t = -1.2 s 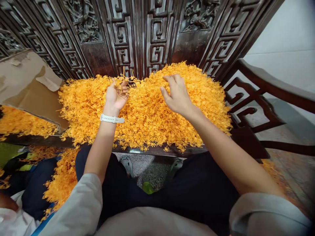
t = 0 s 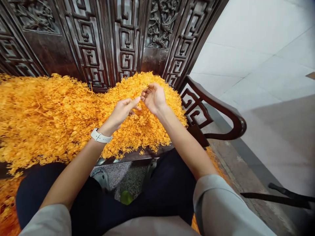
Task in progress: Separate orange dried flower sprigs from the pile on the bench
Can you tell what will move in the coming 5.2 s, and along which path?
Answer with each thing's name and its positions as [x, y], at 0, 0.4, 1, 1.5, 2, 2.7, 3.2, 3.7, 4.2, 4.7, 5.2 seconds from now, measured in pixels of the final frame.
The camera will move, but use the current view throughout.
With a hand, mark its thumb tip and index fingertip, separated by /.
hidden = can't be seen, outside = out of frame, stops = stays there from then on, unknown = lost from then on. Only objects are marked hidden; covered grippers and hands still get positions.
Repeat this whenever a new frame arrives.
orange dried flower sprig: [142, 100] [143, 103] [106, 72] [115, 76] [86, 79] [91, 73] [115, 87] [95, 78] [104, 82] [101, 82] [106, 73]
left hand: [141, 99]/[135, 109] [142, 105]/[136, 117] [106, 84]/[107, 97] [124, 100]/[124, 107] [99, 94]/[99, 101] [114, 90]/[113, 101] [110, 85]/[118, 97] [88, 78]/[97, 93] [99, 79]/[110, 90] [94, 83]/[99, 93] [104, 86]/[112, 82]
right hand: [152, 78]/[148, 87] [149, 78]/[143, 86] [165, 61]/[158, 72] [142, 78]/[134, 85] [146, 91]/[145, 92] [108, 131]/[119, 132] [121, 104]/[124, 99] [97, 174]/[90, 182] [119, 107]/[122, 103] [107, 150]/[107, 158] [143, 86]/[142, 82]

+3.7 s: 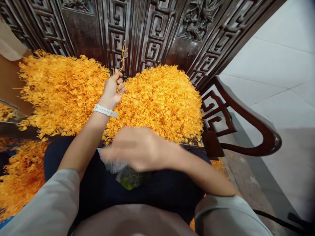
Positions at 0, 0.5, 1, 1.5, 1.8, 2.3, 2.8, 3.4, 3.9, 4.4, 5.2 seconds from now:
orange dried flower sprig: [122, 62] [132, 67] [127, 67] [135, 59] [160, 69] [148, 62] [136, 55] [164, 68] [161, 117] hidden hidden
left hand: [116, 61]/[121, 78] [127, 63]/[135, 77] [120, 68]/[123, 79] [131, 71]/[137, 69] [153, 82]/[159, 81] unknown
right hand: [118, 152]/[110, 157] [141, 95]/[143, 92] [125, 134]/[123, 141] [170, 78]/[169, 74] [146, 98]/[145, 96] [119, 140]/[109, 142] [166, 85]/[169, 76] [175, 71]/[169, 78] [150, 111]/[146, 102] unknown

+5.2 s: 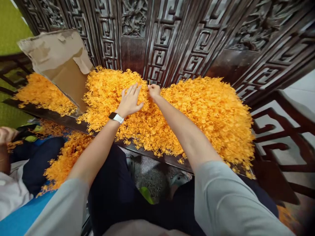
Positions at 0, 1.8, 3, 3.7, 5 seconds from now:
orange dried flower sprig: hidden [206, 81] [176, 87] [179, 82] [177, 94]
left hand: [143, 103]/[142, 86] [152, 86]/[143, 74] [170, 81]/[163, 84] [165, 82]/[165, 84] [168, 90]/[166, 98]

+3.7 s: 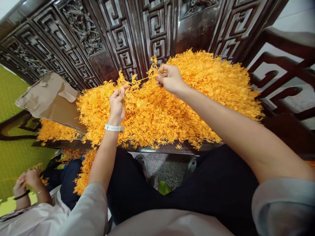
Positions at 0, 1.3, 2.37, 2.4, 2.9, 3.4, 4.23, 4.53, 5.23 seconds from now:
orange dried flower sprig: [138, 80] [140, 91] [144, 97] [144, 97] [147, 97] [153, 105] [148, 108] [150, 104] [152, 107]
left hand: [124, 87]/[127, 87] [133, 90]/[135, 97] [140, 92]/[142, 102] [140, 93]/[142, 103] [153, 99]/[153, 107] [159, 105]/[154, 113] [149, 104]/[148, 111] [150, 106]/[147, 113] [153, 99]/[151, 107]
right hand: [154, 75]/[157, 75] [156, 90]/[150, 82] [152, 94]/[153, 93] [151, 96]/[152, 94] [156, 79]/[151, 91] [156, 74]/[161, 87] [158, 67]/[164, 77] [159, 69]/[165, 74] [205, 46]/[213, 42]

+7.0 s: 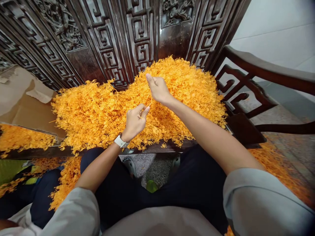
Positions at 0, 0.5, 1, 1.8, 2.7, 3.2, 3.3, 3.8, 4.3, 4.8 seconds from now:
orange dried flower sprig: [149, 105] [141, 105] [137, 105] [126, 92] [132, 98] [105, 100] [109, 103] [129, 96] [117, 102] [134, 104]
left hand: [150, 108]/[147, 115] [140, 109]/[137, 117] [135, 110]/[135, 112] [124, 92]/[124, 96] [140, 101]/[138, 105] [107, 94]/[107, 99] [109, 93]/[109, 99] [134, 94]/[134, 96] [127, 107]/[123, 103] [138, 101]/[137, 104]
right hand: [145, 71]/[152, 86] [156, 62]/[165, 79] [168, 55]/[176, 64] [129, 87]/[133, 88] [130, 84]/[142, 99] [163, 61]/[171, 75] [164, 62]/[168, 71] [135, 84]/[137, 97] [161, 62]/[163, 82] [136, 86]/[132, 94]

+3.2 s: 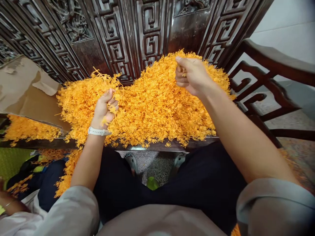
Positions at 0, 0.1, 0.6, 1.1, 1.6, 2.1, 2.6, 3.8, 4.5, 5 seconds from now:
orange dried flower sprig: [111, 95] [115, 98] [137, 92] [124, 98] [141, 100] [146, 106] [139, 98] [126, 97] [127, 96] [98, 87]
left hand: [113, 89]/[113, 93] [116, 88]/[115, 93] [142, 89]/[142, 92] [133, 103]/[130, 99] [146, 97]/[145, 100] [149, 105]/[146, 108] [141, 99]/[145, 100] [135, 103]/[130, 102] [132, 101]/[128, 99] [112, 94]/[107, 95]
right hand: [177, 53]/[183, 70] [176, 55]/[180, 66] [145, 79]/[145, 93] [174, 54]/[174, 77] [146, 80]/[140, 89] [151, 72]/[148, 92] [189, 44]/[193, 59] [176, 56]/[176, 68] [135, 105]/[146, 112] [128, 127]/[129, 128]

